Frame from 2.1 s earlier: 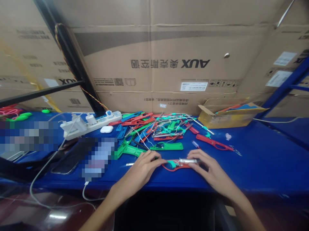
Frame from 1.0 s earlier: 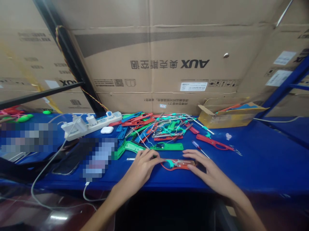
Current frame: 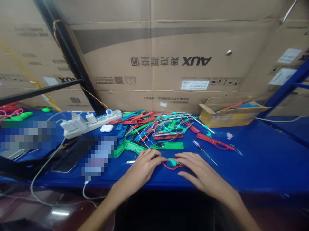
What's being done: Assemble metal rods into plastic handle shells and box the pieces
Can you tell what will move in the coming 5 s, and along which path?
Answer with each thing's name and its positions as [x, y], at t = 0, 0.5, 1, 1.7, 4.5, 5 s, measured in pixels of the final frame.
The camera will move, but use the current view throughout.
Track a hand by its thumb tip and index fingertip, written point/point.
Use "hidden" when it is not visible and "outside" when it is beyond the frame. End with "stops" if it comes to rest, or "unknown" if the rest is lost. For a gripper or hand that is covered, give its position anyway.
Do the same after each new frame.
left hand: [158, 163]/[169, 160] [161, 165]/[171, 160] [163, 166]/[165, 158] [161, 162]/[163, 162] [146, 121]/[145, 125] [152, 136]/[154, 134]
right hand: [180, 175]/[173, 161] [179, 174]/[174, 163] [183, 171]/[176, 158] [187, 155]/[181, 149] unknown

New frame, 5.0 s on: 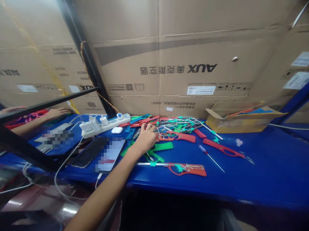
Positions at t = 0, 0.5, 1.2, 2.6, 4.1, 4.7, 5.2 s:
red handle cover shell: hidden [162, 132] [165, 137] [181, 163] [186, 170] stops
left hand: [159, 139]/[160, 137] [159, 128]/[158, 136] [158, 138]/[156, 145] [164, 161]/[166, 153] [167, 167]/[169, 165] [168, 168]/[170, 165] [169, 168]/[168, 168]

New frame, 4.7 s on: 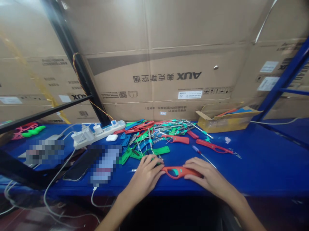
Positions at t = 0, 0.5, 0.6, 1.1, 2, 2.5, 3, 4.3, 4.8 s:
red lighter body with metal rod and green trigger: [176, 173] [176, 173] [176, 173] [175, 174] [177, 175] [178, 175] [177, 174] [176, 170] [179, 167]
left hand: [165, 171]/[166, 167] [165, 170]/[165, 171] [165, 171]/[166, 171] [170, 181]/[170, 167] [174, 182]/[175, 170] [168, 174]/[171, 169] [166, 171]/[170, 169] [170, 175]/[171, 166] [165, 163]/[173, 161]
right hand: [186, 177]/[183, 169] [184, 177]/[183, 170] [184, 176]/[183, 170] [183, 180]/[180, 171] [184, 180]/[180, 171] [187, 180]/[183, 171] [186, 179]/[180, 167] [187, 172]/[181, 167] [191, 170]/[186, 162]

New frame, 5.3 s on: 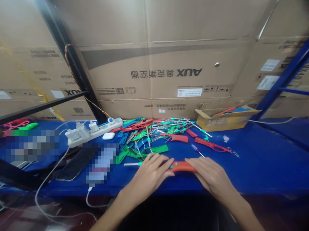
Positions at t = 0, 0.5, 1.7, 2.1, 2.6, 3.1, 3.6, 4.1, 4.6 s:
red lighter body with metal rod and green trigger: [174, 167] [176, 173] [152, 154] [176, 163] [173, 164] [172, 170] [170, 172] [173, 167] [174, 170]
red handle cover shell: [181, 166] [181, 175] [154, 163] [172, 166] [169, 167] [170, 172] [165, 175] [166, 174] [167, 172]
left hand: [173, 174]/[174, 161] [171, 175]/[176, 165] [158, 152]/[167, 156] [181, 167]/[181, 166] [179, 170]/[183, 162] [178, 174]/[174, 179] [176, 179]/[178, 165] [178, 174]/[180, 168] [173, 184]/[175, 159]
right hand: [195, 167]/[185, 161] [179, 178]/[179, 185] [159, 181]/[161, 185] [200, 142]/[190, 132] [187, 157]/[179, 146] [180, 171]/[175, 161] [193, 163]/[187, 158] [187, 168]/[182, 157] [192, 171]/[194, 165]

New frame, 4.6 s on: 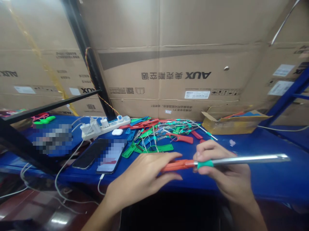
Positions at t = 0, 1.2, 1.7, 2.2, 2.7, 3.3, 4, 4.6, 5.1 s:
red lighter body with metal rod and green trigger: [181, 165] [189, 166] [193, 171] [199, 167] [194, 167] [190, 163] [211, 157] [221, 157] [206, 145]
red handle cover shell: [175, 166] [180, 166] [184, 172] [189, 167] [190, 167] [186, 163] [202, 159] [210, 161] [196, 145]
left hand: [180, 178]/[181, 156] [173, 170]/[175, 158] [180, 181]/[184, 165] [185, 174]/[189, 162] [189, 172]/[196, 164] [183, 167]/[189, 161] [193, 171]/[196, 164] [195, 175]/[200, 160] [180, 154]/[185, 140]
right hand: [198, 167]/[200, 161] [227, 174]/[214, 155] [235, 177]/[222, 171] [217, 181]/[204, 160] [192, 173]/[193, 165] [196, 169]/[193, 160] [225, 149]/[220, 150] [250, 152]/[231, 151] [206, 153]/[205, 129]

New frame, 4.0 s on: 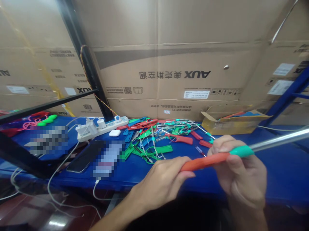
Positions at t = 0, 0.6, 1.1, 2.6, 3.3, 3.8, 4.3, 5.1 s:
red lighter body with metal rod and green trigger: [211, 160] [222, 161] [206, 147] [170, 175] [171, 176] [170, 175] [171, 175] [170, 173]
red handle cover shell: [202, 163] [210, 164] [196, 148] [176, 175] [177, 176] [176, 176] [177, 176] [176, 172]
dark red handle half shell: hidden hidden hidden [218, 148] [209, 151] stops
left hand: [193, 176]/[196, 167] [195, 180]/[200, 163] [178, 157]/[184, 142] [172, 183]/[174, 169] [173, 184]/[175, 171] [173, 183]/[175, 170] [173, 184]/[175, 170] [172, 179]/[174, 166]
right hand: [227, 153]/[221, 153] [255, 156]/[233, 154] [207, 156]/[204, 130] [244, 155]/[243, 154] unknown

